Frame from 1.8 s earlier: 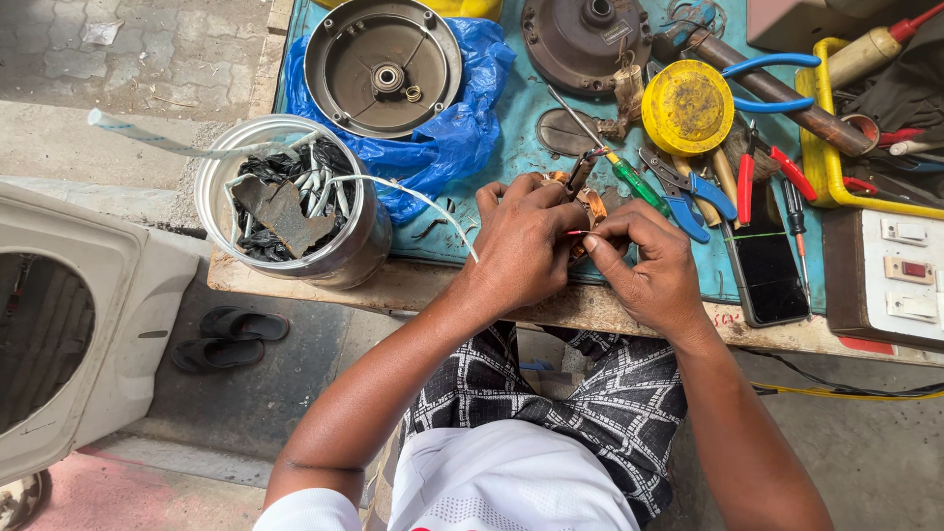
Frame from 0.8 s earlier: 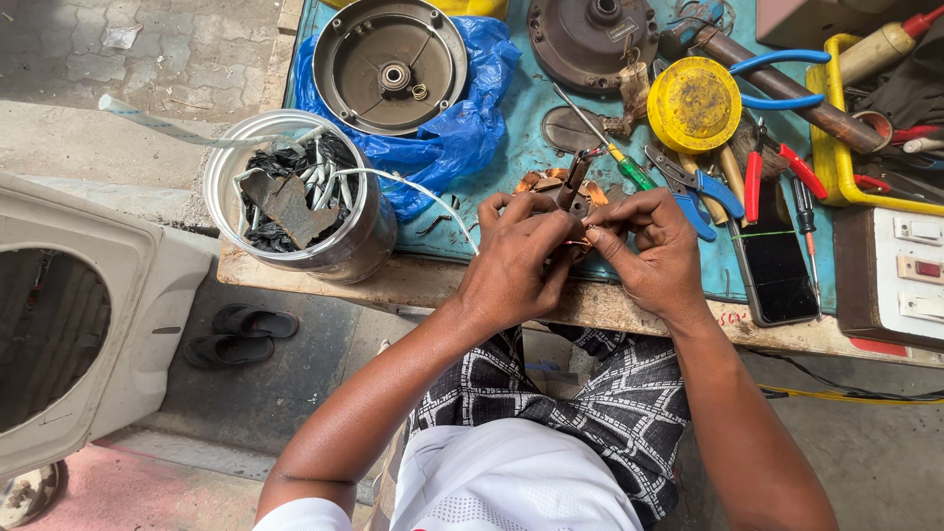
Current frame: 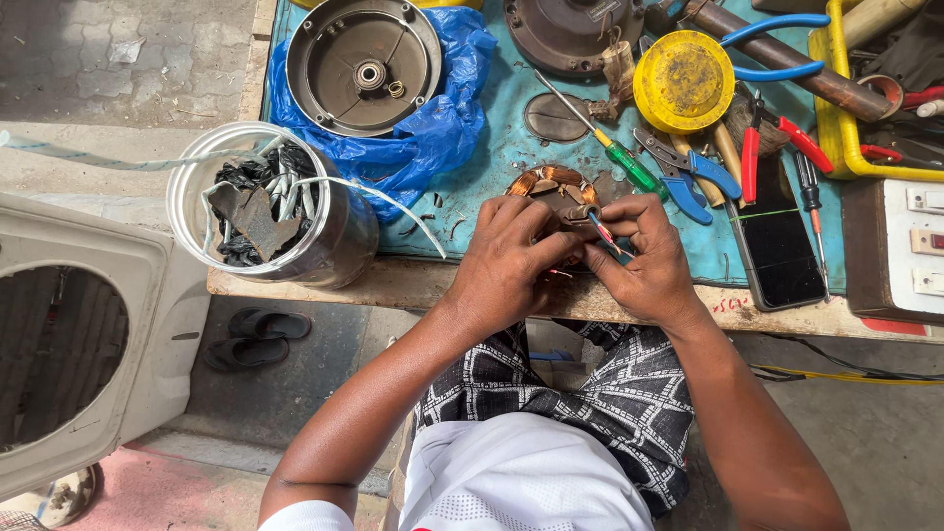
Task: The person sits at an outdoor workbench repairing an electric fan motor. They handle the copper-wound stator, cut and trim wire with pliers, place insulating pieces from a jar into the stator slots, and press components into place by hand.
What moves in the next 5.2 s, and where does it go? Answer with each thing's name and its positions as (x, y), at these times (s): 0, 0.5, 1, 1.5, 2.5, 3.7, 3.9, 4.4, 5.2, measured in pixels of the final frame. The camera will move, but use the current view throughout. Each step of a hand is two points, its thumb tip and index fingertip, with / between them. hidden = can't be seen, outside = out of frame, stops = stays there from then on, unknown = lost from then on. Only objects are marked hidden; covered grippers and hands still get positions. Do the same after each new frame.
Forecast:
left hand: (556, 277)/(579, 238) (553, 269)/(560, 240) (543, 276)/(550, 251) (532, 280)/(550, 251) (543, 280)/(556, 256) (567, 286)/(567, 262) (567, 284)/(568, 259) (554, 286)/(555, 239) (543, 272)/(563, 240)
right hand: (583, 252)/(605, 211) (562, 261)/(603, 215) (567, 259)/(589, 212) (568, 262)/(591, 212) (571, 260)/(569, 242) (596, 270)/(597, 256) (596, 273)/(607, 248) (590, 262)/(613, 249) (585, 255)/(604, 245)

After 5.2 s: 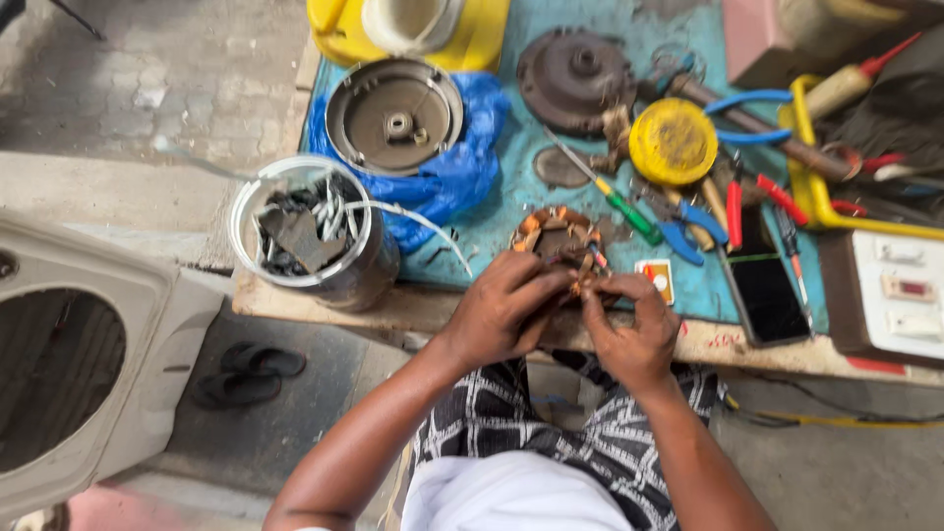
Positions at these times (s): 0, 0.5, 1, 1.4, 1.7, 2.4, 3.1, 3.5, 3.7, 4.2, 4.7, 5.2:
left hand: (550, 307)/(570, 277) (573, 307)/(575, 284) (572, 310)/(571, 293) (562, 312)/(572, 290) (562, 314)/(568, 294) (564, 316)/(567, 299) (567, 314)/(573, 292) (570, 316)/(573, 290) (568, 313)/(579, 283) (569, 311)/(578, 284) (570, 316)/(573, 292) (570, 314)/(578, 284)
right hand: (588, 293)/(606, 284) (584, 293)/(599, 303) (589, 304)/(589, 308) (590, 298)/(598, 306) (584, 293)/(601, 303) (599, 288)/(614, 274) (592, 294)/(594, 282) (602, 290)/(601, 294) (602, 299)/(604, 285) (603, 303)/(589, 280) (594, 285)/(596, 289) (606, 305)/(594, 282)

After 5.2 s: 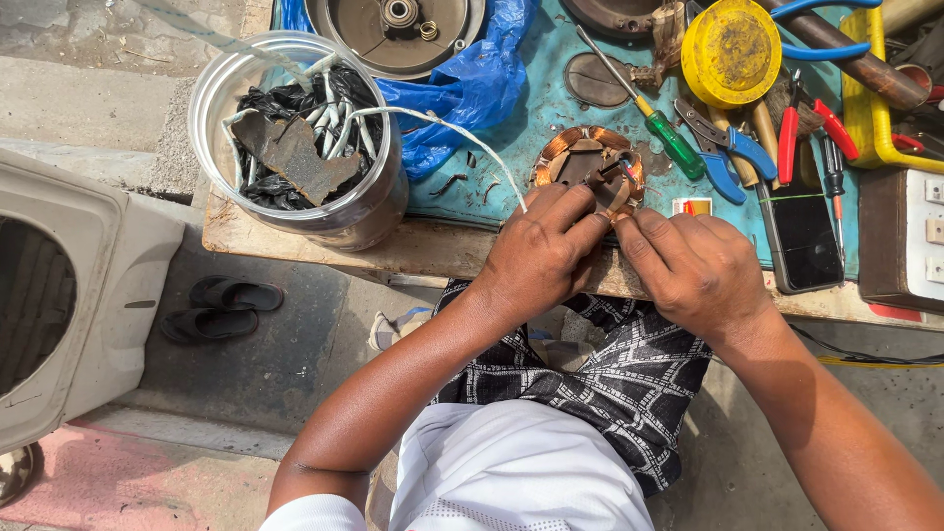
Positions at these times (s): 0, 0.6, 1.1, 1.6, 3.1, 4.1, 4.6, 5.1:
right hand: (636, 243)/(627, 217) (622, 209)/(622, 219) (630, 239)/(628, 211) (632, 244)/(617, 213) (614, 226)/(619, 227) (628, 217)/(625, 230) (627, 241)/(620, 218) (630, 236)/(632, 216)

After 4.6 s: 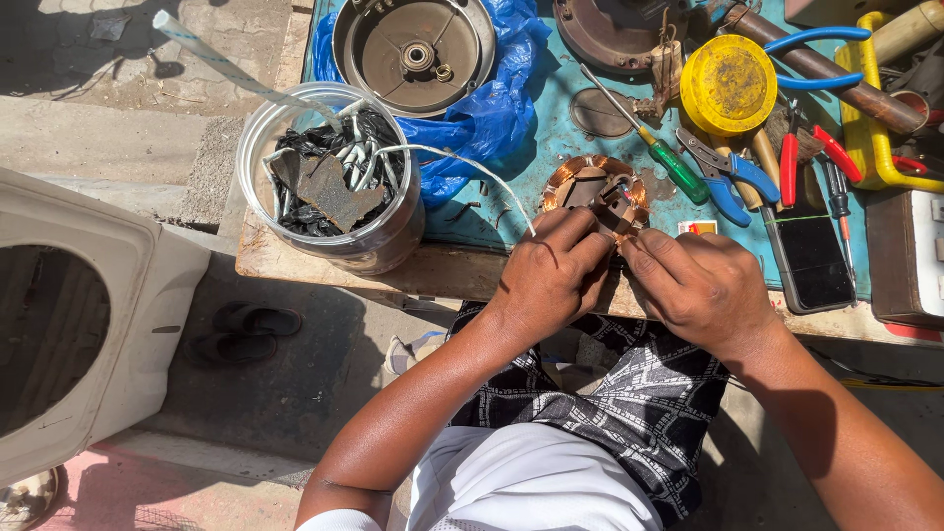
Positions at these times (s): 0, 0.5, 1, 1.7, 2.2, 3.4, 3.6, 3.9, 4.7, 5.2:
left hand: (600, 269)/(606, 240) (601, 264)/(608, 241) (599, 268)/(606, 243) (600, 259)/(599, 239) (594, 257)/(601, 231) (541, 247)/(573, 224) (549, 242)/(572, 220) (552, 243)/(569, 226) (531, 247)/(584, 219) (546, 243)/(580, 223)
right hand: (636, 264)/(628, 242) (638, 259)/(640, 239) (630, 256)/(627, 235) (632, 241)/(627, 221) (612, 244)/(603, 227) (593, 239)/(589, 228) (594, 241)/(588, 232) (590, 235)/(588, 225) stops

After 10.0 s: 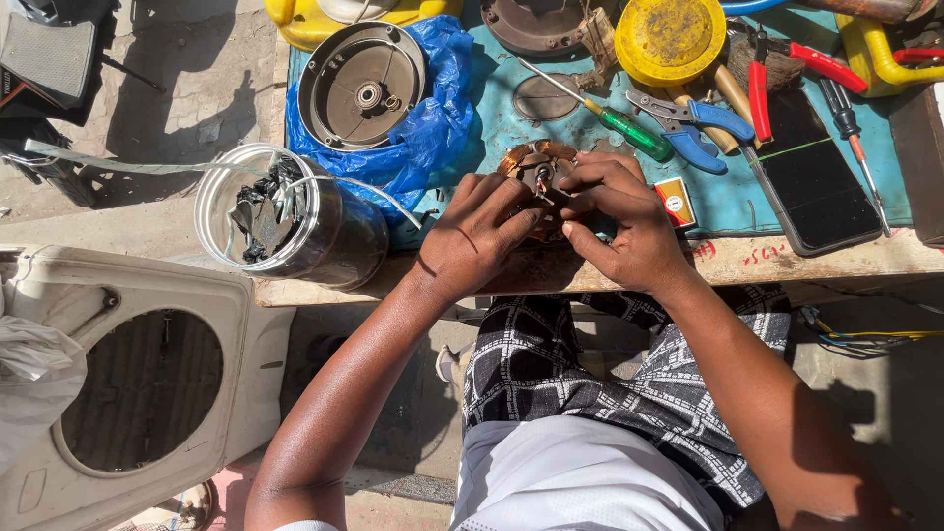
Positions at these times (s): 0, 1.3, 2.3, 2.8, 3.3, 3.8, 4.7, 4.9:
left hand: (517, 238)/(536, 211) (522, 248)/(541, 218) (512, 239)/(502, 185) (517, 275)/(534, 242) (520, 273)/(523, 238) (535, 290)/(548, 248) (533, 278)/(545, 242) (537, 279)/(543, 239)
right hand: (570, 232)/(568, 218) (570, 234)/(571, 218) (585, 215)/(578, 195) (550, 263)/(550, 244) (573, 256)/(577, 245) (568, 253)/(580, 253) (567, 248)/(563, 237) (565, 236)/(562, 224)

